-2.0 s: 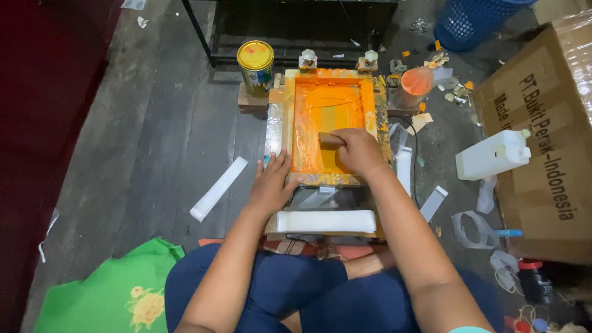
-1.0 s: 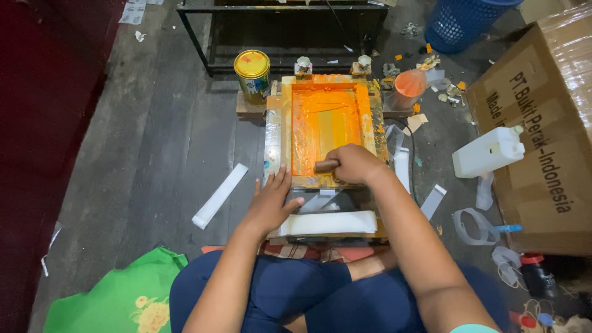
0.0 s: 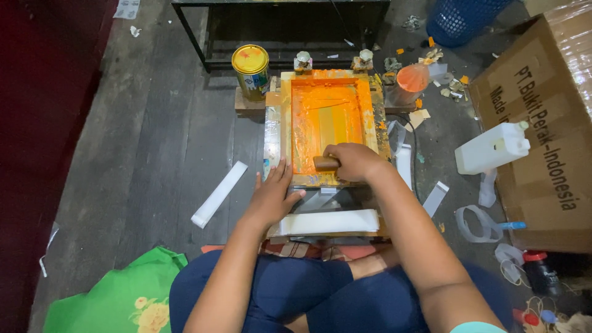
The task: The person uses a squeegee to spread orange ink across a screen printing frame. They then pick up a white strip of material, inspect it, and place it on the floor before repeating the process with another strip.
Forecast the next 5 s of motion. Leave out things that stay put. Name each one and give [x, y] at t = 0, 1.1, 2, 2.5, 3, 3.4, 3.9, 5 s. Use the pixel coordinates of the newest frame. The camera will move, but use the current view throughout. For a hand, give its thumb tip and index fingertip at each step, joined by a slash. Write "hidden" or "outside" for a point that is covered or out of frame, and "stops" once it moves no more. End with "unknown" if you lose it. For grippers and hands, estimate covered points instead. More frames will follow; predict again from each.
wooden squeegee: [327, 164] [328, 157] [329, 145] [330, 167] [330, 147] [330, 147] [331, 170] [330, 162]
right hand: [343, 173]/[326, 156] [340, 168]/[326, 149] [339, 153]/[329, 136] [347, 177]/[329, 161] [344, 154]/[332, 142] [341, 157]/[329, 138] [348, 177]/[331, 169] [343, 175]/[329, 155]

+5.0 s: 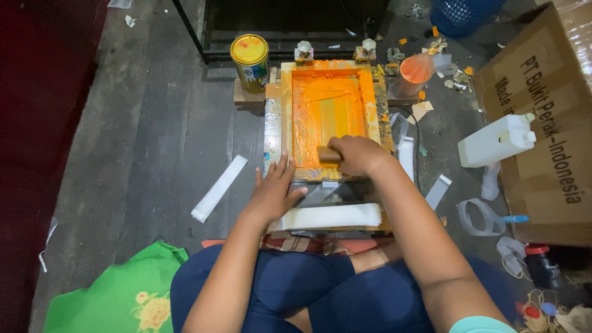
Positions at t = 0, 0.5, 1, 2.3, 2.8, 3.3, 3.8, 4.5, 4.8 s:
wooden squeegee: [331, 154] [331, 144] [331, 141] [332, 138] [334, 161] [333, 144] stops
right hand: [344, 167]/[330, 147] [344, 150]/[331, 140] [341, 153]/[331, 133] [340, 149]/[330, 130] [351, 171]/[334, 158] [345, 152]/[333, 144] [341, 154]/[330, 137] [341, 147]/[332, 142] [339, 151]/[328, 134]

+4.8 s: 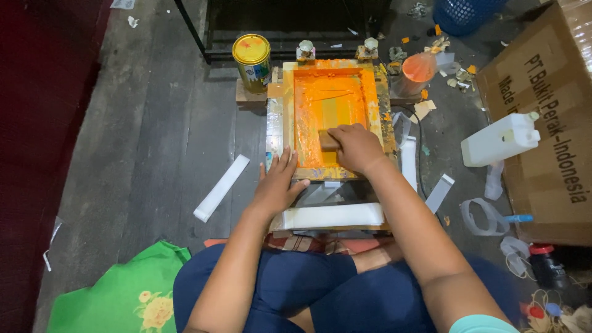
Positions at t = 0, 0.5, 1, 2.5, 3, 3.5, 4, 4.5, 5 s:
wooden squeegee: [331, 141] [331, 164] [331, 136] [332, 143] [333, 152] [332, 136] [332, 163] [332, 134] [330, 164]
left hand: [310, 181]/[296, 154] [309, 197]/[296, 165] [309, 180]/[294, 153] [311, 184]/[294, 155] [311, 196]/[295, 162] [310, 180]/[295, 152] [310, 199]/[296, 167] [309, 181]/[294, 152] [312, 199]/[296, 167]
right hand: [340, 150]/[330, 133] [343, 174]/[331, 159] [343, 141]/[331, 130] [344, 156]/[333, 135] [346, 159]/[337, 155] [342, 146]/[331, 130] [344, 169]/[333, 163] [342, 140]/[335, 135] [347, 171]/[330, 161]

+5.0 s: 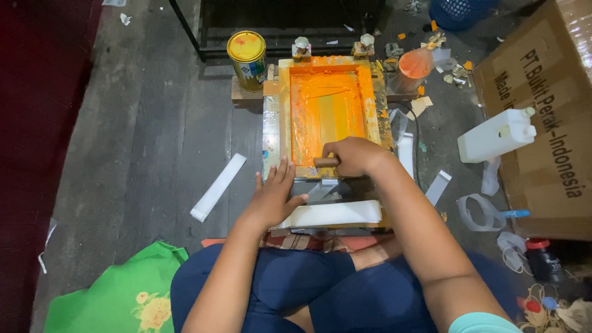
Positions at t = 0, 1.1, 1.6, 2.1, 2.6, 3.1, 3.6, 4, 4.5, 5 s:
wooden squeegee: [327, 162] [327, 157] [327, 127] [327, 152] [327, 135] [328, 163] [365, 183] [381, 191] [386, 183] [394, 192]
orange-inked screen printing frame: [326, 116] [326, 116] [326, 116] [326, 116] [326, 116] [326, 116] [329, 122] [332, 127] [330, 129] [331, 133]
left hand: [309, 197]/[293, 165] [308, 196]/[292, 164] [306, 181]/[289, 152] [309, 190]/[292, 161] [307, 181]/[292, 153] [305, 190]/[292, 165] [302, 203]/[289, 180] [299, 219]/[286, 194] [318, 227]/[303, 200] [331, 224]/[320, 199]
right hand: [344, 169]/[327, 159] [344, 167]/[327, 149] [339, 137]/[330, 126] [340, 163]/[326, 146] [338, 142]/[329, 134] [339, 171]/[325, 157] [379, 195]/[365, 175] [395, 206]/[379, 180] [391, 197]/[384, 176] [395, 205]/[392, 184]

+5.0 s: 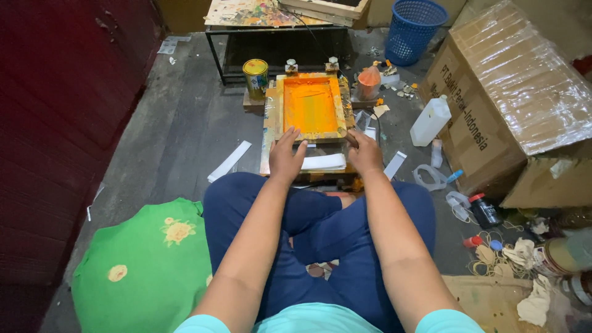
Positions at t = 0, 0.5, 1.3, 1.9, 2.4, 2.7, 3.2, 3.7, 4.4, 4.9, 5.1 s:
wooden squeegee: [352, 139] [343, 133] [335, 117] [329, 117] [329, 119] [329, 122] [329, 123] [329, 115] [332, 99] stops
orange-inked screen printing frame: [310, 108] [310, 107] [311, 100] [311, 99] [311, 98] [311, 99] [311, 99] [311, 97] [310, 89] stops
left hand: [305, 142]/[299, 130] [306, 136]/[301, 124] [301, 127]/[301, 118] [304, 127]/[303, 128] [306, 133]/[304, 134] [306, 136]/[304, 137] [307, 137]/[306, 138] [309, 141]/[309, 140] [318, 146]/[313, 140] [319, 149]/[313, 145] [318, 147]/[314, 147]
right hand: [353, 148]/[349, 133] [346, 141]/[343, 127] [343, 128]/[334, 116] [336, 130]/[326, 121] [333, 135]/[324, 120] [331, 138]/[324, 120] [331, 139]/[324, 122] [331, 132]/[324, 119] [329, 121]/[327, 107] stops

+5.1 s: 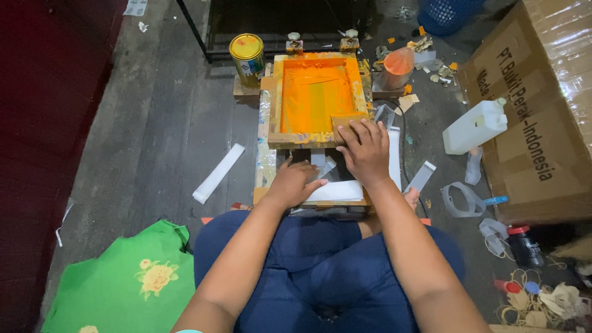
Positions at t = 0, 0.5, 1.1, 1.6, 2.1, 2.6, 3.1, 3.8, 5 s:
wooden squeegee: [348, 125] [347, 136] [343, 145] [348, 141] stops
translucent white strip: [317, 157] [310, 165] [310, 166] [311, 154] [321, 147] [331, 152] [354, 169] [344, 165] [303, 164]
left hand: [325, 181]/[319, 174] [307, 174]/[310, 167] [276, 154]/[274, 148] [268, 147]/[264, 146] [273, 148]/[270, 147] [284, 153]/[280, 151] [312, 175]/[308, 168] [301, 170]/[299, 166] [276, 157]/[276, 164]
right hand: [341, 147]/[340, 129] [343, 153]/[340, 133] [346, 164]/[335, 136] [335, 177]/[333, 159] [349, 150]/[344, 158] [329, 160]/[328, 168] [309, 165]/[305, 162] [322, 163]/[317, 155] [343, 165]/[337, 156]

